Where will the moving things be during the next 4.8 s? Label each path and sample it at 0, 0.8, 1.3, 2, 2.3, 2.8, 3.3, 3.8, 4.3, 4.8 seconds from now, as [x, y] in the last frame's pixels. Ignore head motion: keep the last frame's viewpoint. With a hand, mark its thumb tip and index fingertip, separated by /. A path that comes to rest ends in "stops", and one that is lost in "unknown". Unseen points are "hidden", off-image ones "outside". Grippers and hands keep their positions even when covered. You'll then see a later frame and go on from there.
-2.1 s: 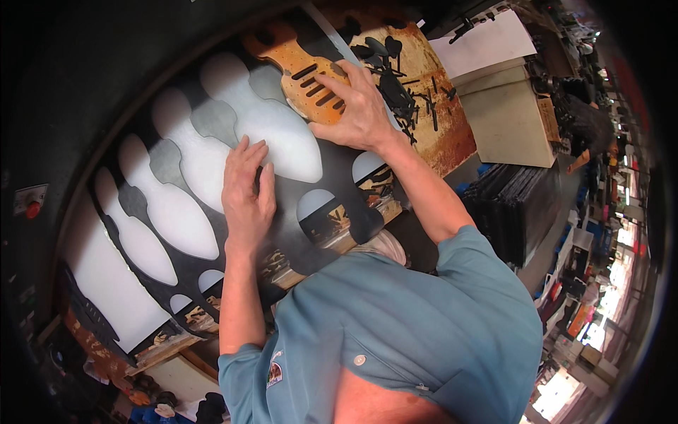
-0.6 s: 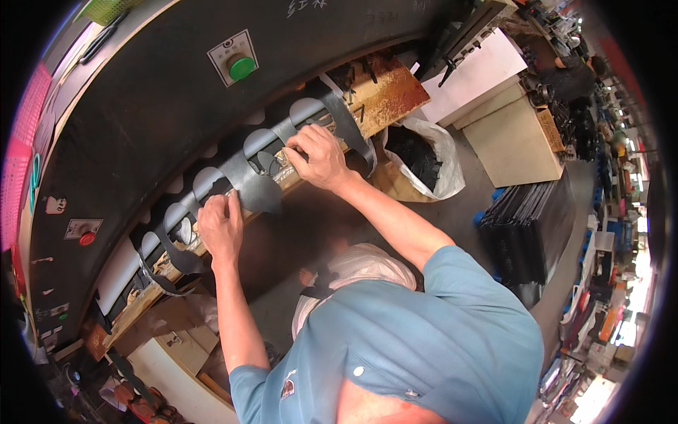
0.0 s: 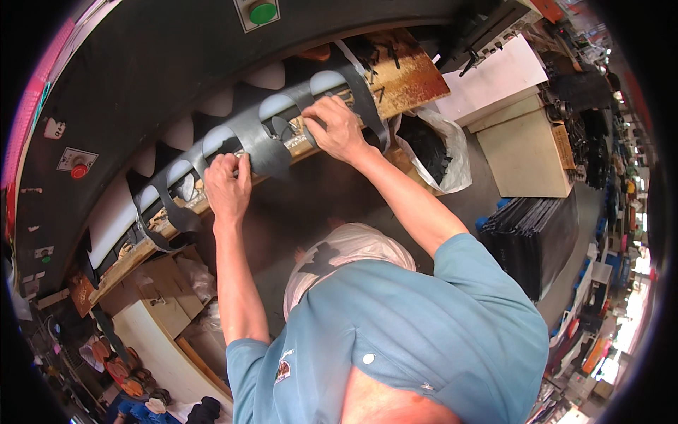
orange wooden cutting die: [315, 52] [283, 27] [308, 4] [291, 25] [296, 34] [255, 27] [255, 27] [341, 44] [300, 41] [292, 33]
large black rubber sheet: [246, 129] [176, 103] [176, 103] [176, 103] [176, 103] [176, 103] [176, 103] [176, 103] [176, 103] [201, 105]
sliding press table with white cutting board: [228, 148] [207, 151] stops
black slotted rubber cutout: hidden hidden [317, 25] [232, 102] [235, 102] [252, 96] [146, 140] [97, 212] [70, 216] [78, 243]
left hand: [245, 157]/[238, 169] [275, 57]/[272, 45] [321, 67]/[297, 49] [195, 129]/[201, 124] [205, 119]/[210, 117] [238, 82]/[254, 65] [137, 137]/[140, 130] [88, 212]/[83, 217] [75, 202]/[76, 203] [259, 62]/[240, 54]
right hand: [308, 121]/[309, 118] [302, 73]/[302, 37] [336, 31]/[330, 24] [326, 53]/[320, 50] [315, 90]/[329, 53] [256, 60]/[259, 55] [295, 31]/[290, 36] [374, 36]/[380, 38] [338, 82]/[355, 49] [322, 96]/[334, 54]

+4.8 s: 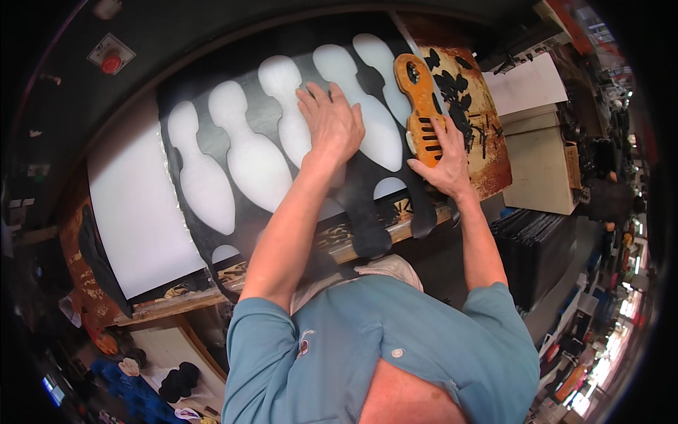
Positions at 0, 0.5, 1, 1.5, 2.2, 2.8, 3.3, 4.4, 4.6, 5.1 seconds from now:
orange wooden cutting die: [422, 108] [441, 111] [377, 123] [312, 122] [218, 148] [222, 149] [243, 163] [243, 163] [243, 163] [217, 146]
large black rubber sheet: [291, 159] [320, 143] [306, 146] [277, 159] [289, 146] [289, 146] [296, 177] [303, 229] [295, 213] [251, 173]
sliding press table with white cutting board: [270, 170] [270, 170] [270, 170] [270, 170] [270, 170] [270, 170] [267, 174] [270, 191] [265, 189] [248, 181]
left hand: [353, 105]/[327, 83] [316, 116]/[311, 117] [363, 223]/[355, 217] [209, 175]/[192, 161] [210, 176]/[194, 161] [208, 183]/[198, 171] [289, 236]/[285, 247] [288, 216]/[282, 224] [294, 223]/[288, 229] [221, 187]/[205, 170]
right hand: [413, 162]/[433, 118] [431, 163]/[440, 119] [386, 187]/[390, 134] [348, 194]/[339, 137] [276, 195]/[253, 133] [278, 191]/[261, 144] [343, 124]/[346, 111] [371, 191]/[371, 184] [378, 184]/[378, 179] [250, 189]/[234, 136]

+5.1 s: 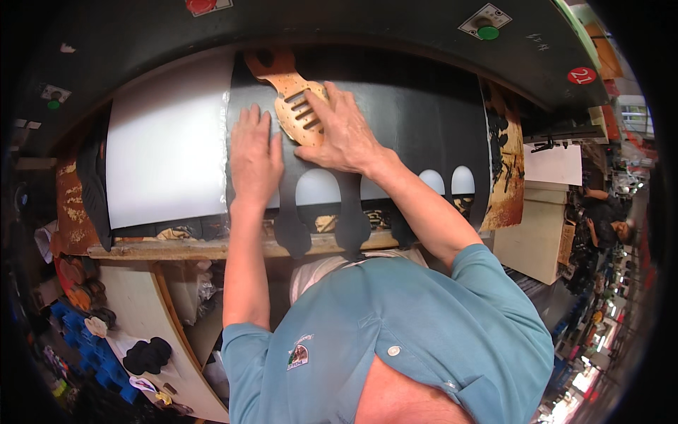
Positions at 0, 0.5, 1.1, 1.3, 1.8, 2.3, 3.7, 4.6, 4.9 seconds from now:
orange wooden cutting die: [293, 95] [343, 100] [357, 106] [372, 107] [371, 98] [373, 92] [360, 94] [376, 118] [376, 118]
large black rubber sheet: [366, 122] [366, 122] [366, 122] [366, 122] [366, 122] [366, 122] [366, 122] [392, 162] [359, 199]
sliding press table with white cutting board: [291, 148] [291, 148] [291, 148] [291, 148] [291, 148] [291, 148] [291, 148] [325, 160] [309, 182]
black slotted rubber cutout: hidden hidden [297, 130] [260, 136] [280, 159] [322, 167] [93, 183] stops
left hand: [278, 138]/[268, 114] [318, 150]/[297, 116] [280, 158]/[285, 151] [244, 175]/[246, 163] [266, 155]/[272, 139] [281, 160]/[293, 130] [275, 120]/[267, 97] [338, 219]/[334, 221] [330, 210]/[324, 212]
right hand: [307, 151]/[312, 94] [364, 133]/[352, 96] [380, 125]/[353, 102] [397, 139]/[374, 105] [367, 141]/[376, 102] [333, 89]/[322, 93] [379, 149]/[378, 103] [417, 133]/[433, 109] [468, 131]/[468, 129]

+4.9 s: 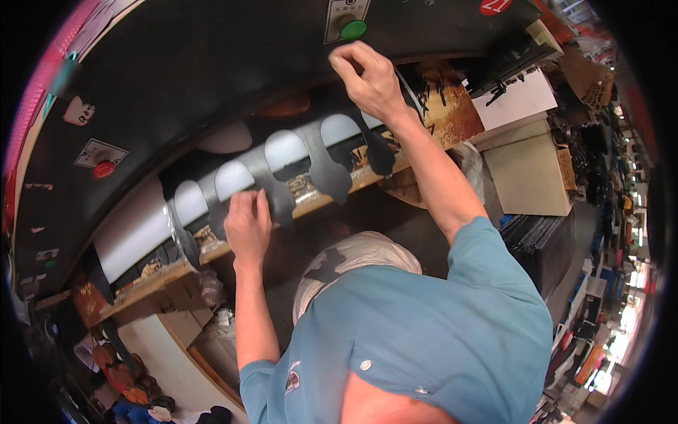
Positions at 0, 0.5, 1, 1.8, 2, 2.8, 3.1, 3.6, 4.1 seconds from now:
orange wooden cutting die: [282, 107] [282, 107] [282, 107] [254, 89] [272, 77] [289, 91] [310, 84] [295, 80] [295, 80]
large black rubber sheet: [260, 164] [264, 170] [263, 159] [269, 119] stops
sliding press table with white cutting board: [244, 180] [250, 183] [246, 177] [240, 145] stops
black slotted rubber cutout: hidden hidden hidden hidden hidden [268, 127] [229, 145] [240, 133] [217, 118]
left hand: [261, 193]/[256, 197] [264, 187]/[256, 193] [268, 190]/[260, 195] [237, 116]/[223, 100] [238, 116]/[225, 100] [241, 156]/[245, 147] [197, 182]/[199, 176] [219, 141]/[227, 137] [220, 119]/[246, 90]
right hand: [335, 60]/[337, 59] [337, 151]/[342, 151] [341, 154]/[346, 155] [283, 118]/[262, 82] [294, 89]/[277, 67] [302, 93]/[288, 89] [321, 110]/[318, 81] [260, 93]/[260, 67] [259, 72]/[256, 74]

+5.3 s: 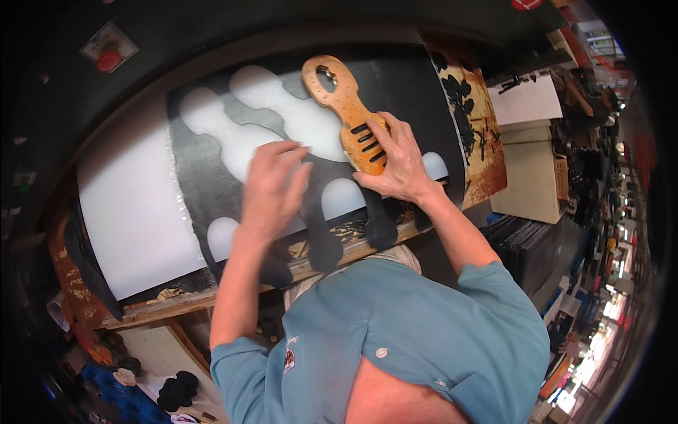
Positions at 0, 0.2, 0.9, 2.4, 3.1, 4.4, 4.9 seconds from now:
orange wooden cutting die: [350, 114] [359, 113] [334, 112] hidden [387, 134] [377, 126] [395, 123]
large black rubber sheet: [323, 164] [330, 164] [310, 166] [316, 183] [311, 159] stops
sliding press table with white cutting board: [265, 170] [265, 170] [265, 170] [272, 178] [278, 171] [277, 160] [277, 160]
black slotted rubber cutout: hidden hidden hidden hidden hidden [370, 126] [278, 151]
left hand: [296, 170]/[294, 155] [331, 169]/[329, 159] [297, 196]/[293, 191] [328, 223]/[322, 231] [336, 225]/[328, 234] [404, 206]/[372, 142] [246, 208]/[247, 193]
right hand: [359, 175]/[368, 121] [372, 170]/[376, 116] [365, 161]/[349, 116] [408, 185]/[411, 190] [411, 189]/[410, 190] [395, 149]/[368, 120] [409, 154]/[395, 114]

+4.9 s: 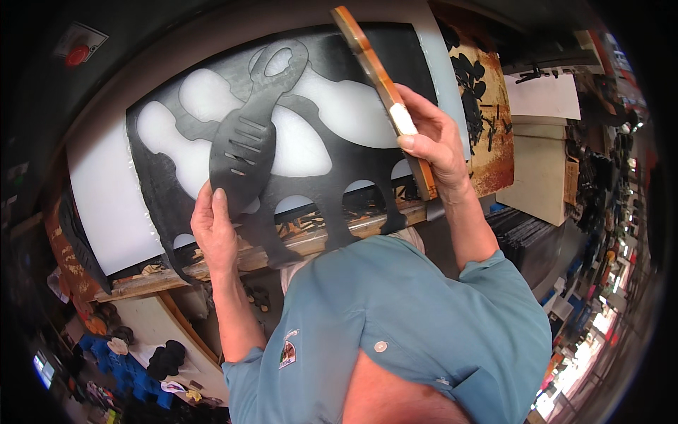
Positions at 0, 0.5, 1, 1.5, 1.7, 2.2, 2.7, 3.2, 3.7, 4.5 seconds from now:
orange wooden cutting die: [389, 101] [393, 82] [402, 82] [388, 83] [393, 85] [501, 102] [457, 91] [416, 86] [429, 99] [429, 99]
large black rubber sheet: [307, 132] [307, 132] [307, 132] [307, 132] [306, 119] [315, 151] [314, 150] [303, 165] [285, 174] [323, 239]
black slotted rubber cutout: [252, 127] [163, 149] [73, 230] [81, 240] [81, 240] [81, 240] [81, 240] [81, 240] hidden hidden
left hand: [220, 188]/[223, 170] [153, 190]/[145, 179] [83, 256]/[77, 261] [258, 74]/[240, 50] [270, 64]/[260, 42] [221, 162]/[224, 140] [218, 167]/[219, 147] [217, 181]/[210, 158] [211, 233]/[208, 230] [278, 263]/[280, 257]
right hand: [401, 139]/[392, 89] [393, 145]/[412, 92] [406, 138]/[419, 91] [387, 142]/[406, 95] [395, 146]/[410, 96] [546, 136]/[492, 79] [444, 125]/[485, 93] [409, 138]/[431, 93] [349, 166]/[354, 107] [409, 318]/[414, 327]

